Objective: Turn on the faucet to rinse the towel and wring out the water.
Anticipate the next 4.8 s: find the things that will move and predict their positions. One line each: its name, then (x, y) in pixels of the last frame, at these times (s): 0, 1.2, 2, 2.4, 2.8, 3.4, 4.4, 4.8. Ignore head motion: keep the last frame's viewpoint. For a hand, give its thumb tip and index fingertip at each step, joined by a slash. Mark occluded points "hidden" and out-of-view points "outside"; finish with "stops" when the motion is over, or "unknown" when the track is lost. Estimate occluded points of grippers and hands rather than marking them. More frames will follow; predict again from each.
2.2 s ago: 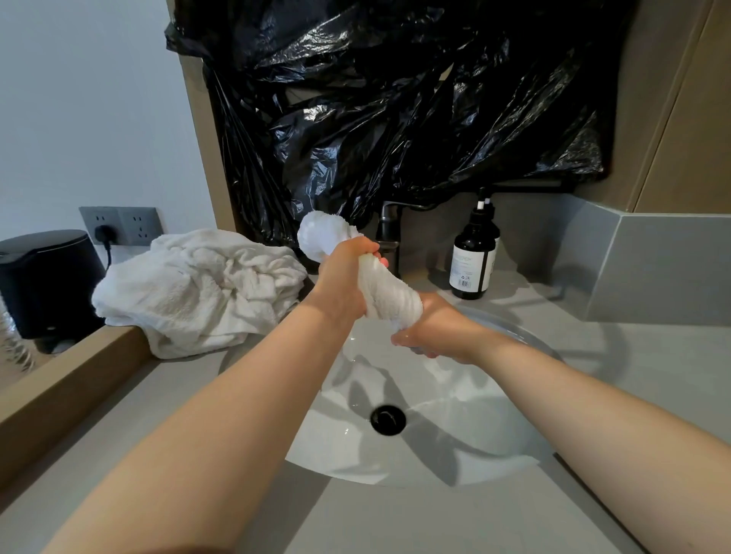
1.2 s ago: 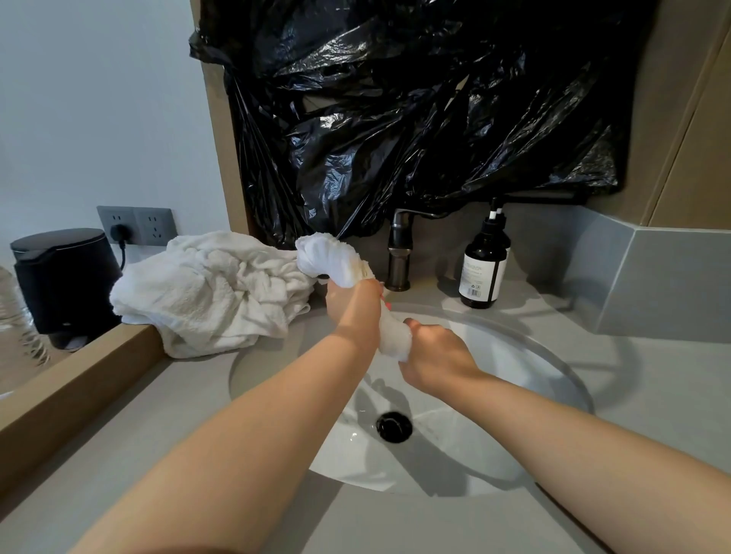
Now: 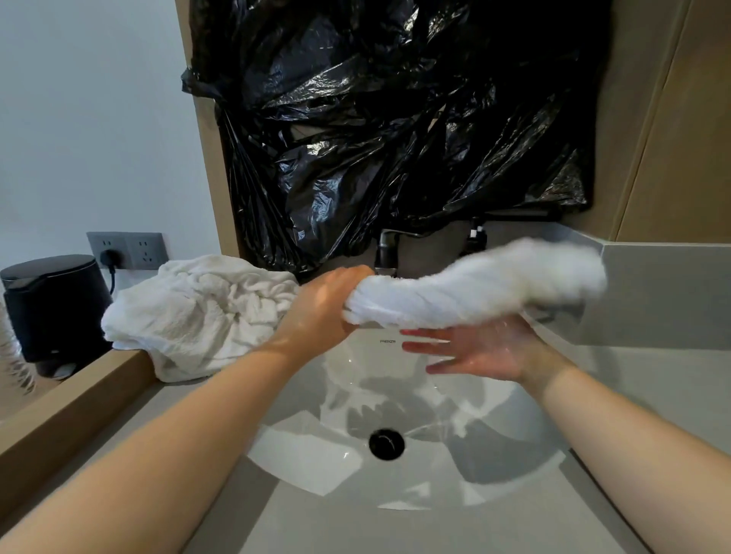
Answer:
white hand towel: (440, 297) (394, 340) (406, 332) (402, 301) (380, 315) (398, 341) (387, 323) (392, 271)
left hand: (377, 316)/(374, 275) (394, 380)/(402, 370) (391, 371)/(387, 344) (385, 325)/(368, 295) (357, 330)/(337, 316) (407, 385)/(400, 380) (397, 340)/(394, 354) (400, 309)/(394, 307)
right hand: (450, 284)/(404, 322) (439, 320)/(442, 308) (422, 322)/(426, 312) (442, 295)/(396, 353) (419, 382)/(414, 349) (453, 323)/(464, 306) (473, 348)/(462, 315) (455, 298)/(459, 285)

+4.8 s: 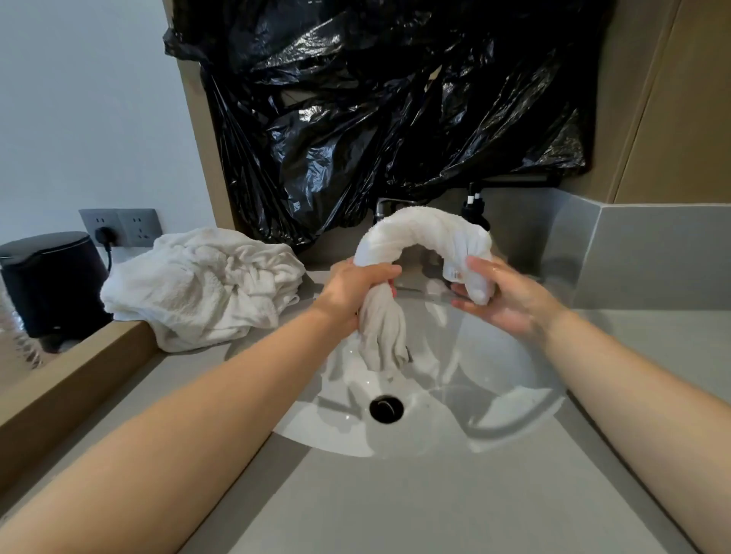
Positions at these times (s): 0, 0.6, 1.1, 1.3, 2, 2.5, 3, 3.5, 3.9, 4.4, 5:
white hand towel: (388, 238) (413, 215) (407, 234) (403, 227) (450, 262) (456, 230) (427, 262) (443, 228) (460, 230) (465, 272) (424, 292)
left hand: (397, 275)/(390, 274) (418, 255)/(411, 253) (406, 270)/(399, 271) (407, 268)/(399, 268) (394, 201)/(396, 206) (440, 138)/(431, 160) (447, 139)/(430, 150) (400, 139)/(403, 149) (373, 165)/(375, 167) (376, 200)/(380, 198) (313, 185)/(315, 182)
right hand: (451, 262)/(456, 252) (398, 331)/(402, 321) (409, 324)/(410, 324) (388, 339)/(398, 326) (408, 217)/(427, 223) (437, 219)/(433, 213) (440, 162)/(431, 175) (499, 136)/(478, 146) (522, 111)/(488, 113) (537, 119)/(517, 130) (554, 147)/(547, 145)

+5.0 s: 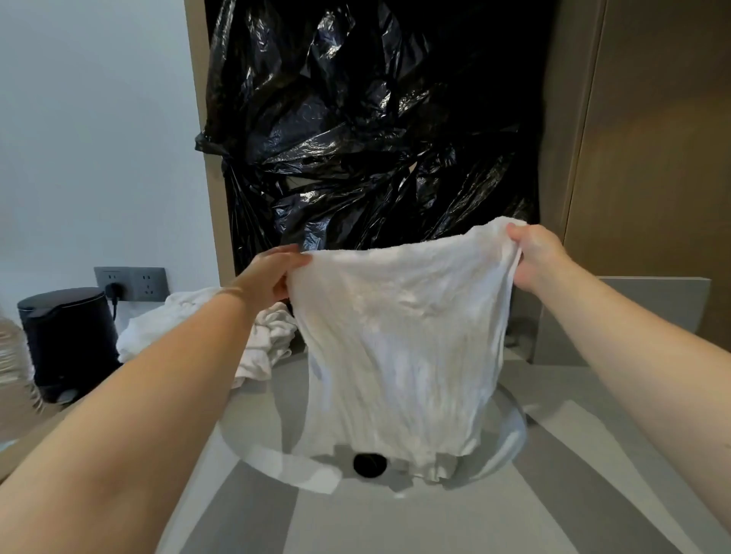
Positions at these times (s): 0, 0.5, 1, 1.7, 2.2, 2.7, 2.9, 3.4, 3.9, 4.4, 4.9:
white hand towel: (402, 348) (412, 365) (422, 372) (388, 337) (406, 378) (418, 372) (422, 371) (413, 364) (405, 371) (396, 345) (405, 360)
left hand: (309, 256)/(310, 252) (332, 291)/(362, 311) (346, 299)/(363, 278) (276, 241)/(281, 233) (334, 336)/(336, 355) (311, 338)/(320, 327) (345, 341)/(360, 331) (304, 297)/(306, 284) (299, 288)/(298, 275) (292, 239)/(289, 238) (377, 220)/(384, 224)
right hand: (501, 232)/(498, 229) (490, 211)/(463, 214) (468, 235)/(460, 239) (506, 235)/(504, 211) (482, 237)/(474, 215) (494, 237)/(488, 213) (511, 241)/(510, 216) (538, 260)/(533, 233) (525, 281)/(509, 267) (517, 216)/(522, 238) (431, 231)/(425, 232)

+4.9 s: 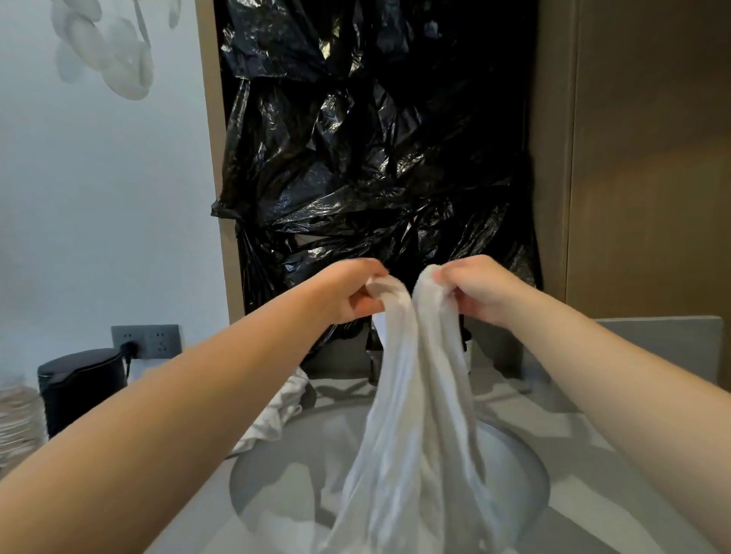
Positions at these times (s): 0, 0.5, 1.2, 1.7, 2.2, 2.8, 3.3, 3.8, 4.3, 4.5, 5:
white hand towel: (417, 417) (415, 393) (386, 407) (413, 367) (410, 372) (415, 374) (558, 254) (715, 356) (690, 414) (694, 427) outside
left hand: (382, 277)/(388, 281) (396, 286)/(401, 272) (419, 304)/(396, 304) (354, 273)/(357, 283) (355, 241)/(365, 256) (382, 252)/(387, 274) (481, 110)/(487, 143) (600, 179)/(580, 210) (615, 262)/(606, 270) (627, 298)/(624, 311) (640, 467)/(646, 467)
right hand: (434, 285)/(428, 286) (433, 308)/(418, 281) (439, 317)/(433, 317) (439, 249)/(428, 246) (459, 250)/(449, 248) (480, 256)/(500, 272) (651, 64)/(654, 94) outside outside outside outside

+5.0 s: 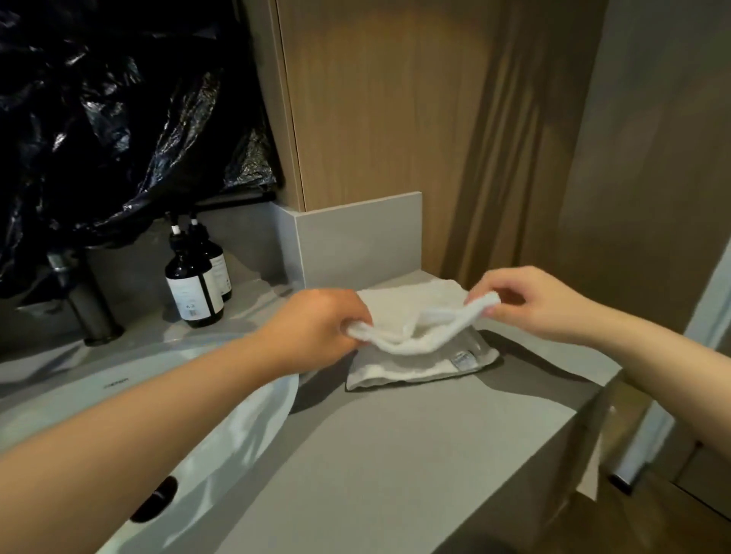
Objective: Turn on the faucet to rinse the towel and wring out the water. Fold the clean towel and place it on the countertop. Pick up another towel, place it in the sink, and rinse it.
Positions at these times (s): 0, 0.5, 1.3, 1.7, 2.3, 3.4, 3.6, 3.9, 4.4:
white hand towel: (417, 331) (399, 334) (409, 331) (420, 335) (425, 313) (330, 306) stops
left hand: (362, 336)/(367, 334) (335, 353)/(364, 357) (325, 365)/(359, 374) (349, 317)/(338, 328) (361, 290)/(335, 249) outside outside outside outside
right hand: (474, 309)/(467, 309) (423, 391)/(400, 325) (420, 353)/(407, 366) (441, 297)/(470, 319) (425, 266)/(440, 260) (24, 369)/(33, 393) outside/(9, 420) (15, 436)/(31, 414) outside

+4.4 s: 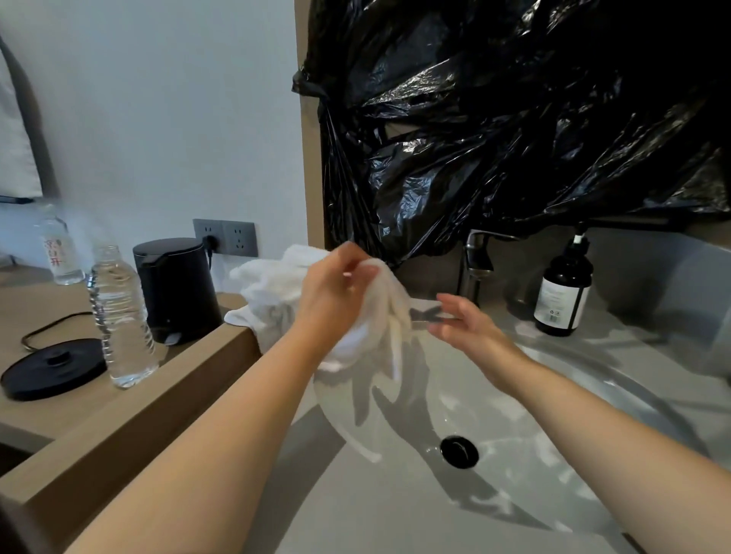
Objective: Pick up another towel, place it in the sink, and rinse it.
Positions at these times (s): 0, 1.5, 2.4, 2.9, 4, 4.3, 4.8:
crumpled white towel: (360, 320) (408, 412) (402, 426) (406, 431) (465, 412) (471, 412) (467, 428)
left hand: (366, 262)/(368, 266) (404, 373)/(400, 380) (393, 419)/(394, 419) (394, 420)/(395, 419) (453, 320)/(448, 334) (450, 325)/(443, 332) (464, 368)/(453, 353)
right hand: (422, 324)/(432, 293) (474, 459)/(460, 464) (489, 468)/(472, 461) (495, 487)/(497, 466) (507, 234)/(508, 225) (528, 302)/(511, 298) (518, 270)/(513, 251)

